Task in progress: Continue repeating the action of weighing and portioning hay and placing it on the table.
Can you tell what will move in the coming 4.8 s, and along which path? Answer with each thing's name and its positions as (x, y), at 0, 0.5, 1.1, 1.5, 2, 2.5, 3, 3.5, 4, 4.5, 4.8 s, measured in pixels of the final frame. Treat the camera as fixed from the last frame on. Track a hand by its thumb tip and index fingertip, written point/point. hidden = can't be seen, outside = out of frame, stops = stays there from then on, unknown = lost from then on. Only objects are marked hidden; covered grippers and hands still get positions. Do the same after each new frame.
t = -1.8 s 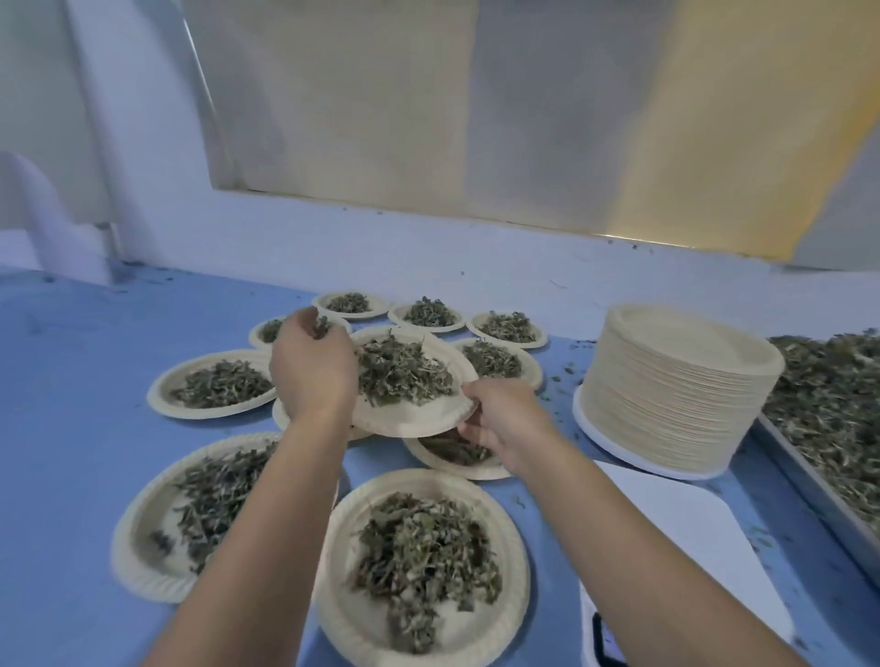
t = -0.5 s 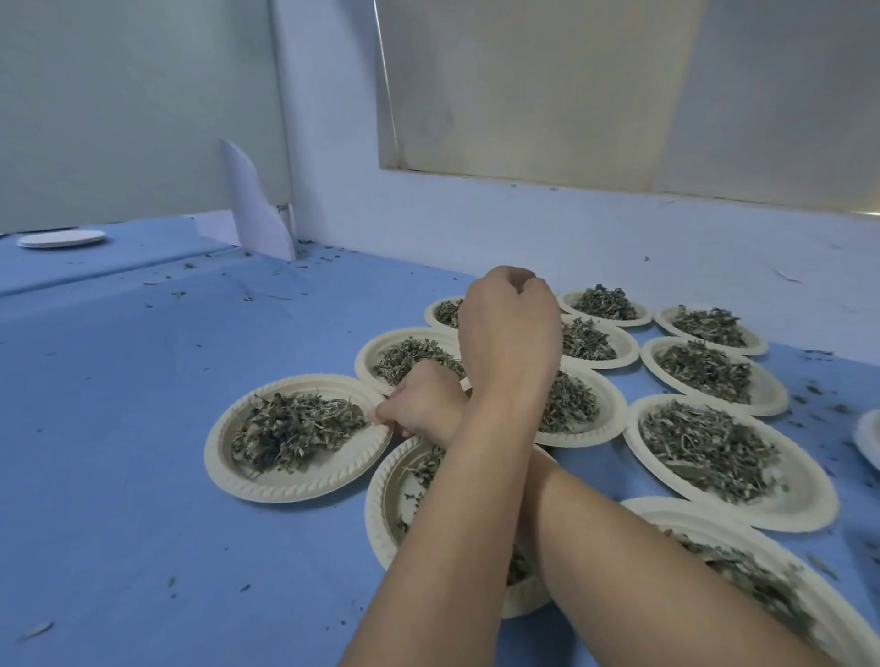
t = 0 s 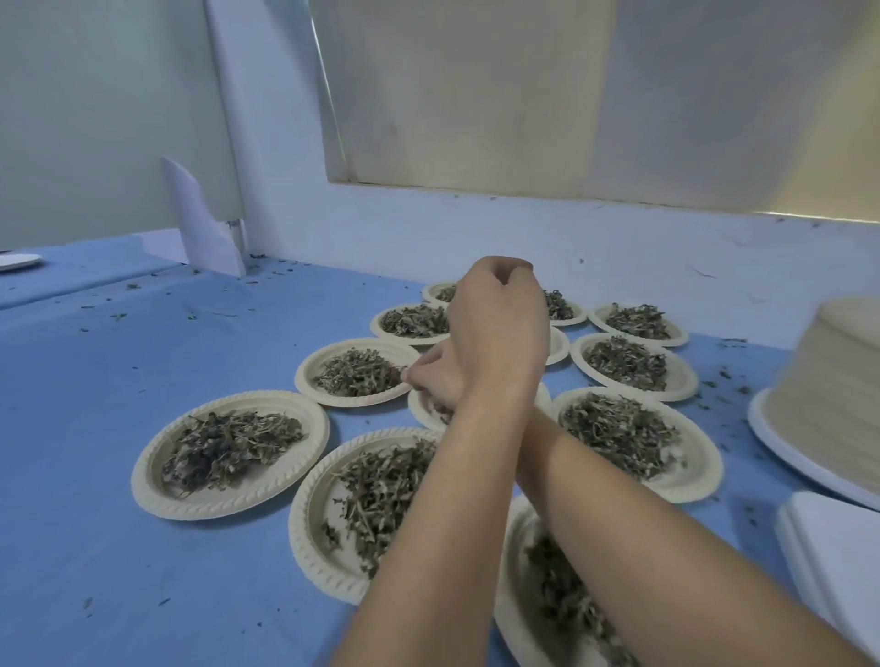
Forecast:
beige paper plate: (855, 316) (855, 316) (855, 316) outside outside outside outside outside outside outside outside
left hand: (512, 269)/(533, 257) (766, 311)/(809, 285) (793, 350)/(848, 325) (821, 361)/outside (822, 369)/outside (822, 370)/outside (858, 340)/outside (873, 331)/(873, 337) (857, 461)/(851, 478) (822, 509)/(816, 537) (808, 504)/(795, 532)

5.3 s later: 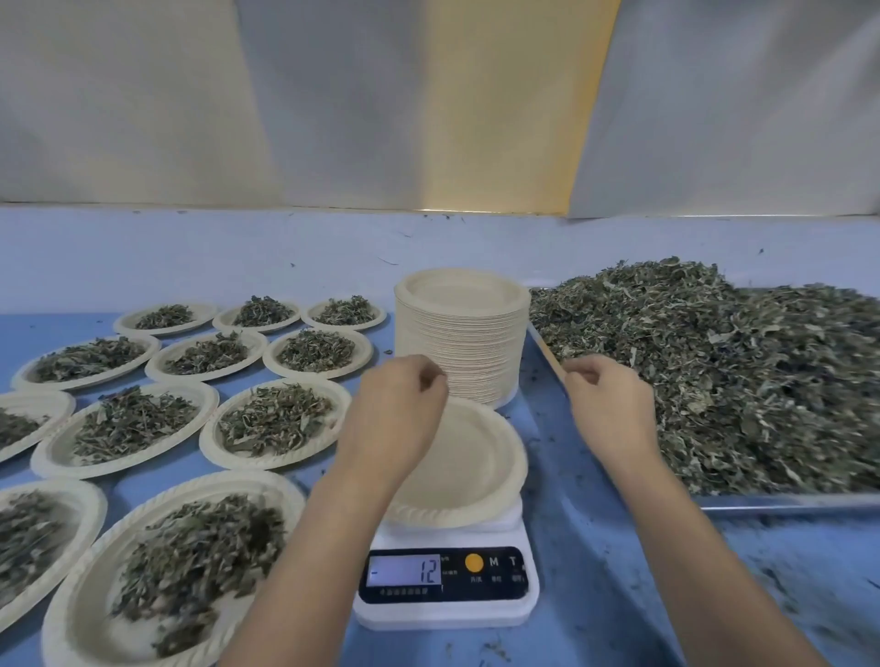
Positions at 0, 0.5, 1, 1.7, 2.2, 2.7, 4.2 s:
handful of dried hay: hidden hidden hidden hidden hidden (638, 364) (413, 401)
left hand: (435, 369)/(448, 371) (577, 348)/(593, 361) (573, 352)/(593, 362) (564, 356)/(586, 368) (549, 359)/(568, 368) (515, 348)/(541, 354) (367, 368)/(389, 368)
right hand: (578, 369)/(567, 358) (589, 423)/(647, 407) (626, 390)/(656, 386) (586, 398)/(576, 378) (605, 390)/(606, 391) (648, 348)/(631, 338) (391, 391)/(396, 373)

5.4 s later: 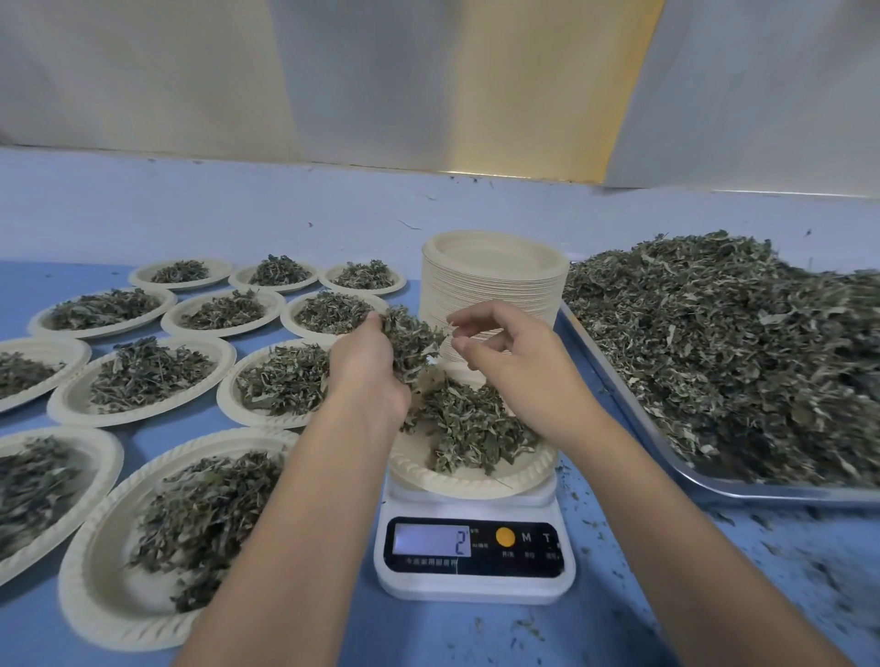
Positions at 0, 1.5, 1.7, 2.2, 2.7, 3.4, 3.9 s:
handful of dried hay: (410, 347) (504, 317) (588, 317) (700, 376) hidden hidden hidden
left hand: (377, 317)/(397, 320) (492, 296)/(506, 277) (577, 294)/(588, 283) (703, 333)/(730, 319) (622, 314)/(649, 294) (391, 325)/(417, 305) (388, 362)/(409, 342)
right hand: (453, 333)/(447, 317) (523, 282)/(497, 286) (612, 289)/(590, 279) (739, 313)/(713, 309) (653, 316)/(646, 277) (534, 344)/(512, 326) (525, 362)/(500, 342)

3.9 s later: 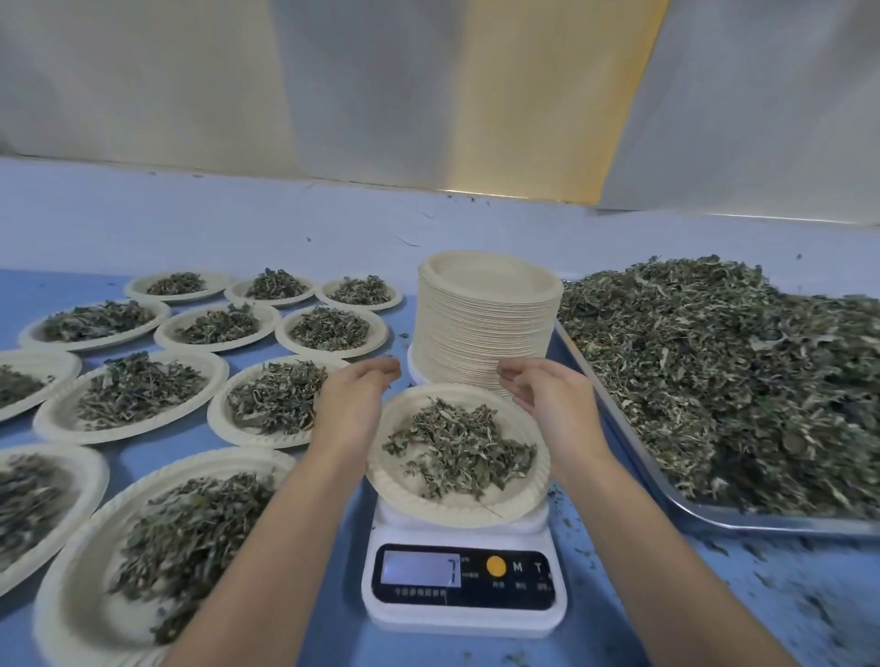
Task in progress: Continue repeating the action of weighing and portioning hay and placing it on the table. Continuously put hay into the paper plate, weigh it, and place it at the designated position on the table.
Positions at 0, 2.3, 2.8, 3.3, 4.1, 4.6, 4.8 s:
beige paper plate: (458, 454) (59, 258) (66, 270) (72, 280) stops
left hand: (382, 382)/(404, 362) (36, 277)/(31, 286) unknown
right hand: (519, 384)/(495, 364) (173, 262)/(170, 271) (176, 268)/(170, 267) (197, 271)/(188, 266) (204, 221)/(192, 214) (365, 211)/(357, 206) (458, 263)/(447, 264)

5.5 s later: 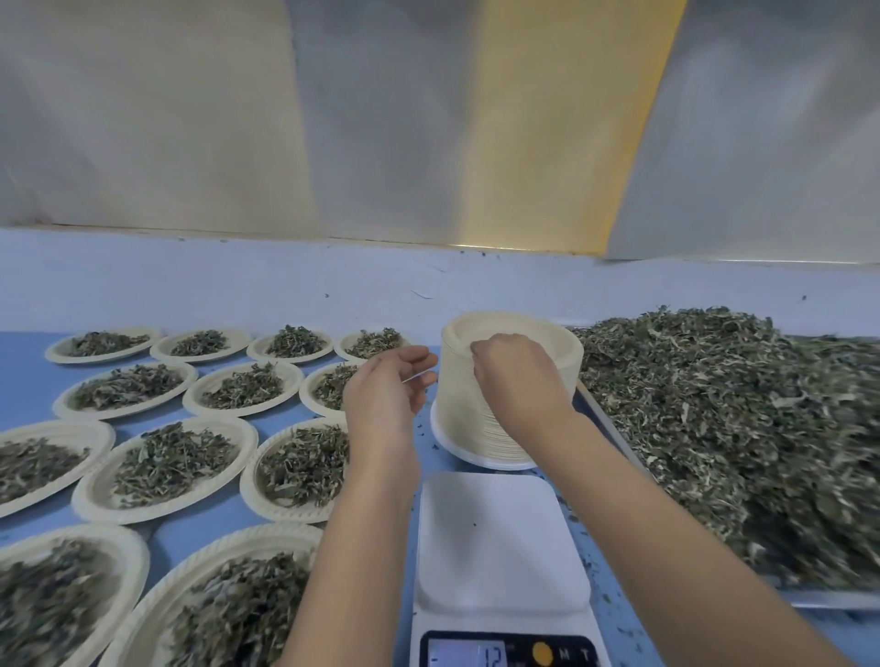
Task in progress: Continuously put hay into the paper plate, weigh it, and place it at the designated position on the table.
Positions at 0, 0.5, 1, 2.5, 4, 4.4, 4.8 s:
beige paper plate: (512, 337) (486, 318) (480, 383) (486, 521) (505, 532) stops
left hand: (407, 366)/(425, 350) (424, 359)/(440, 358) (414, 392)/(418, 387) (408, 478)/(400, 511) (631, 392)/(676, 401) (636, 401)/(680, 412) (620, 396)/(662, 406)
right hand: (497, 366)/(494, 375) (480, 381)/(467, 352) (566, 360)/(571, 328) (559, 463)/(595, 485) (689, 439)/(691, 493) (665, 459)/(654, 487) (673, 449)/(693, 450)

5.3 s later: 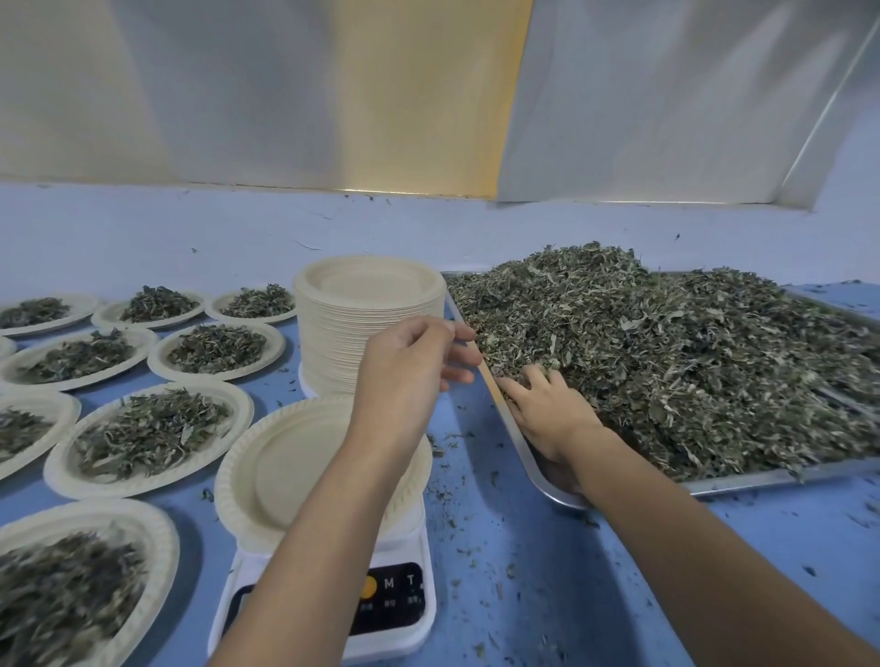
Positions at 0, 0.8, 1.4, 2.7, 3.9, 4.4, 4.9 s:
handful of dried hay: hidden (542, 382) (354, 366) (324, 462) stops
left hand: (445, 329)/(478, 333) (422, 331)/(453, 336) (263, 353)/(297, 345) (284, 341)/(320, 340) (268, 352)/(307, 342) (339, 334)/(377, 318) (466, 336)/(500, 323)
right hand: (507, 396)/(499, 372) (559, 347)/(540, 355) (371, 325)/(342, 341) (313, 348)/(293, 331) (321, 392)/(290, 413) (442, 336)/(417, 332) (508, 386)/(517, 361)

